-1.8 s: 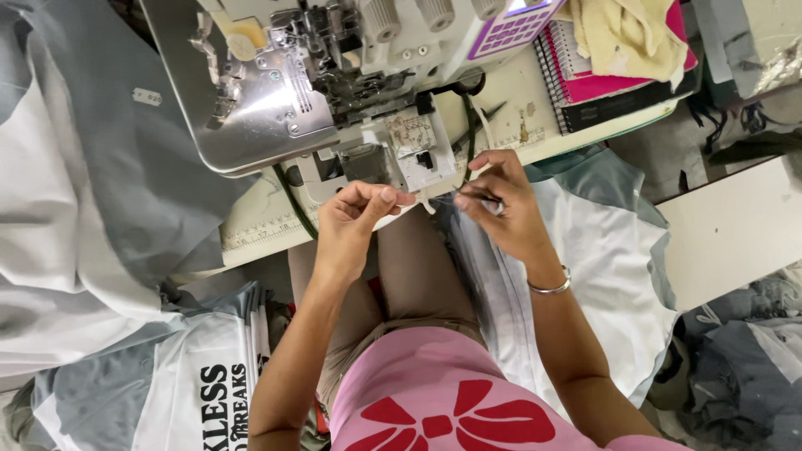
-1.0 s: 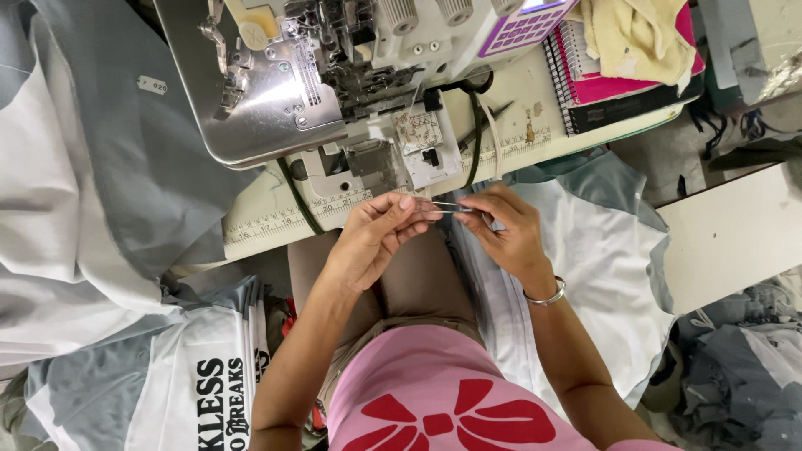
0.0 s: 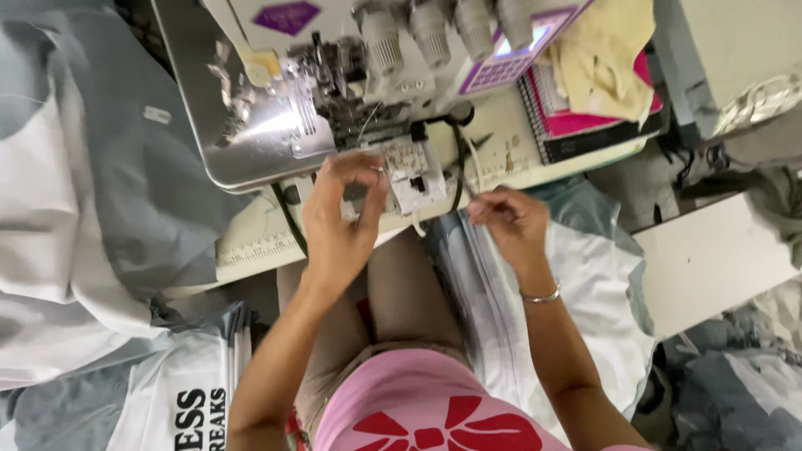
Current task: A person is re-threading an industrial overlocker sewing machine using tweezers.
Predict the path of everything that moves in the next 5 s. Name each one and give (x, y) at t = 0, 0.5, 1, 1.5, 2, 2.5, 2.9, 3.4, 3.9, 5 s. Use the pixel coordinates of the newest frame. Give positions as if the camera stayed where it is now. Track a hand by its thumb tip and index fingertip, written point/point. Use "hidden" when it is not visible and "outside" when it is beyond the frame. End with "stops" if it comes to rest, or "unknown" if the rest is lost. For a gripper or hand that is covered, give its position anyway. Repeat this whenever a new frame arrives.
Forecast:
metal tweezers: (491, 207) (474, 116) (475, 101) (473, 98) (473, 99) (473, 96) (477, 92) (474, 90) (475, 90) (470, 80)
white sewing thread: (368, 121) hidden hidden hidden hidden hidden hidden hidden hidden (348, 117)
left hand: (381, 176)/(379, 176) (430, 61)/(426, 52) (440, 55)/(433, 43) (439, 57)/(434, 43) (441, 57)/(436, 42) (442, 56)/(437, 40) (442, 58)/(437, 41) (443, 58)/(437, 43) (440, 59)/(435, 45) (438, 110)/(421, 47)
right hand: (471, 207)/(477, 200) (469, 113)/(471, 112) (470, 92)/(479, 89) (470, 88)/(474, 90) (468, 92)/(475, 92) (468, 89)/(473, 89) (471, 90)/(477, 90) (469, 88)/(473, 89) (469, 89)/(473, 92) (465, 83)/(469, 85)

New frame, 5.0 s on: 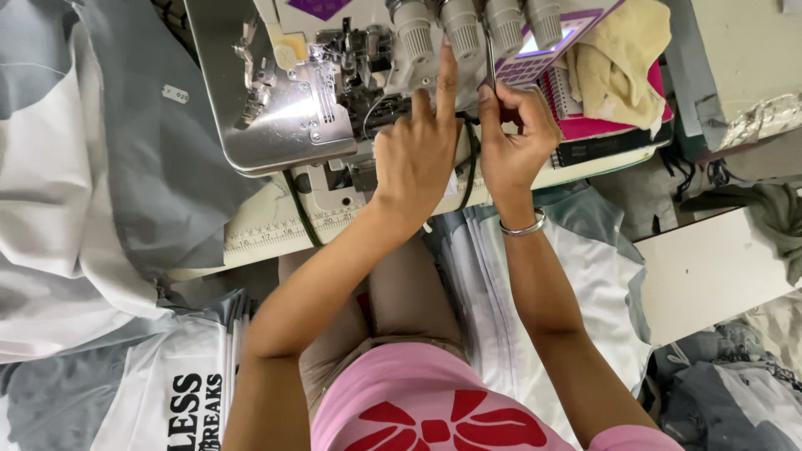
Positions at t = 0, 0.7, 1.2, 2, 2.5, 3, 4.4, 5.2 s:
metal tweezers: (493, 85) (493, 83) (494, 81) (482, 88) (487, 107) (492, 132) (471, 116) (491, 135)
left hand: (456, 113)/(447, 50) (426, 114)/(452, 47) (413, 117)/(459, 58) (400, 131)/(442, 58) (452, 190)/(452, 137) (428, 162)/(426, 152) (443, 173)/(450, 161) (414, 158)/(420, 146)
right hand: (488, 88)/(491, 91) (489, 88)/(493, 94) (488, 90)/(495, 90) (474, 98)/(481, 104) (480, 109)/(483, 120) (480, 111)/(485, 110) (464, 120)/(466, 117) (478, 127)/(483, 126)

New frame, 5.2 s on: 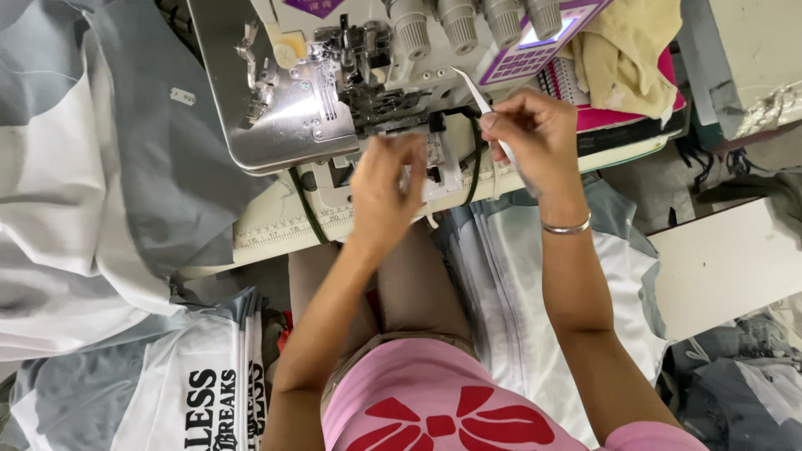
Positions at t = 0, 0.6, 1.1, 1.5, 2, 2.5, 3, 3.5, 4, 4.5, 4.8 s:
metal tweezers: (496, 128) (507, 145) (482, 223) (496, 241) (428, 298) (559, 153) (472, 200) (491, 207) (476, 221) (474, 229) (476, 230)
white sewing thread: hidden (452, 104) (444, 163) (422, 242) hidden hidden hidden (445, 201) (439, 232) (432, 226) (431, 234)
left hand: (419, 153)/(424, 140) (423, 129)/(434, 122) (435, 194)/(432, 192) (410, 280)/(416, 281) (415, 321)/(431, 315) (425, 197)/(427, 201) (446, 200)/(438, 212) (430, 204)/(434, 193) (433, 232)/(432, 229) (443, 240)/(429, 247) (436, 229)/(423, 240)
right hand: (482, 120)/(487, 118) (490, 133)/(498, 132) (475, 231)/(479, 228) (484, 252)/(478, 244) (423, 311)/(412, 294) (532, 150)/(540, 141) (450, 217)/(451, 208) (469, 205)/(470, 211) (449, 225)/(449, 229) (440, 263)/(449, 236) (437, 234)/(438, 230)

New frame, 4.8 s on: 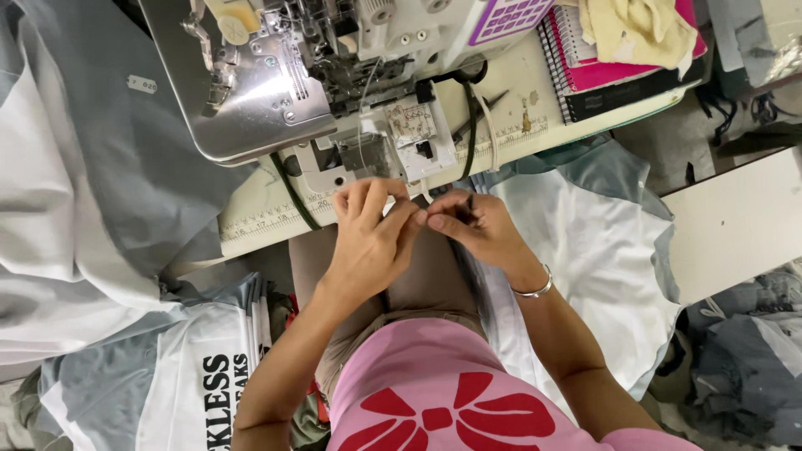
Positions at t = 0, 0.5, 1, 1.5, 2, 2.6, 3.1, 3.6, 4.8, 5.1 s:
metal tweezers: (469, 207) (471, 203) (465, 206) (448, 213) (444, 211) (479, 185) (485, 60) (478, 52) (469, 42) (463, 45)
white sewing thread: (420, 215) (434, 210) (420, 210) (410, 204) (409, 200) (371, 71) (407, 54) (405, 52) (387, 48) (386, 49)
left hand: (423, 211)/(410, 223) (435, 223)/(429, 194) (383, 192)/(393, 205) (396, 197)/(405, 212) (401, 198)/(413, 213) (357, 187)/(358, 178) (385, 90)/(377, 93) (389, 85)/(385, 70) (389, 75)/(385, 85) (389, 74)/(380, 88)
right hand: (428, 214)/(428, 210) (440, 209)/(440, 214) (442, 214)/(441, 210) (443, 216)/(443, 202) (445, 213)/(446, 206) (470, 189)/(471, 184) (483, 68)/(482, 65) (477, 55)/(477, 60) (477, 43)/(472, 46) (469, 45)/(464, 44)

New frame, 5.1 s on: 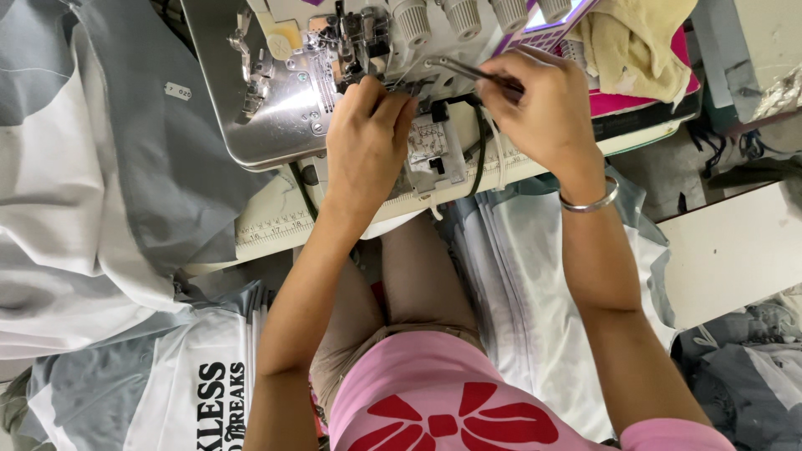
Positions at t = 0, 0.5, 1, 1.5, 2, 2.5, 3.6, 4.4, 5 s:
metal tweezers: (479, 75) (477, 97) (475, 95) (470, 87) (470, 92) (470, 93) (465, 93) (462, 105) (452, 188)
white sewing thread: (409, 75) (417, 82) (416, 82) (419, 77) (418, 77) (419, 78) (423, 75) (426, 84) (414, 141)
left hand: (411, 97)/(401, 109) (412, 96)/(408, 99) (415, 94)/(411, 96) (414, 89)/(410, 95) (414, 87)/(410, 91) (413, 87)/(409, 93) (416, 81)/(405, 94) (419, 81)/(406, 91) (399, 189)/(389, 196)
right hand: (485, 76)/(480, 74) (469, 100)/(473, 84) (474, 96)/(475, 93) (472, 86)/(472, 83) (468, 96)/(471, 89) (471, 99)/(473, 92) (466, 98)/(469, 89) (461, 109)/(460, 109) (448, 186)/(447, 188)

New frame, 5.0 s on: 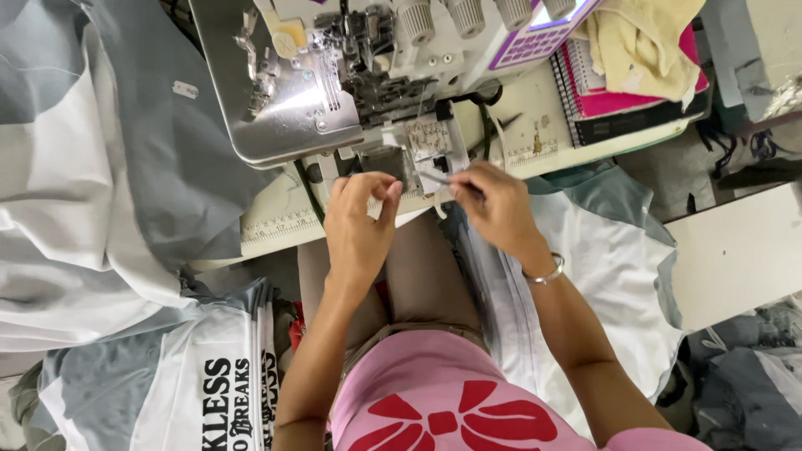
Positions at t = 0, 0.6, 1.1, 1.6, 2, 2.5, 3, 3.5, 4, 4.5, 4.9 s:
metal tweezers: (454, 185) (464, 233) (472, 190) (515, 153) (495, 152) (501, 148) (502, 170) (495, 184) (515, 181) stops
white sewing thread: (416, 138) (414, 234) (410, 224) hidden hidden hidden hidden hidden hidden hidden hidden
hinged steel cloth plate: (271, 83) (271, 83) (271, 83) (256, 71) (254, 67) (217, 74) (196, 63) stops
left hand: (400, 186)/(390, 192) (393, 249)/(375, 266) (401, 279)/(392, 291) (332, 165)/(224, 141) (337, 149)/(218, 119) (267, 163)/(153, 108) (314, 83)/(275, 68) (308, 64)/(272, 52) (291, 87)/(269, 68) (238, 100)/(245, 86) (317, 75)/(307, 64)
right hand: (450, 183)/(449, 185) (447, 235)/(438, 229) (453, 196)/(454, 190) (493, 160)/(500, 156) (482, 164)/(484, 161) (497, 168)/(504, 134) (505, 182)/(498, 162) (483, 190)/(483, 182) (504, 183)/(502, 176) stops

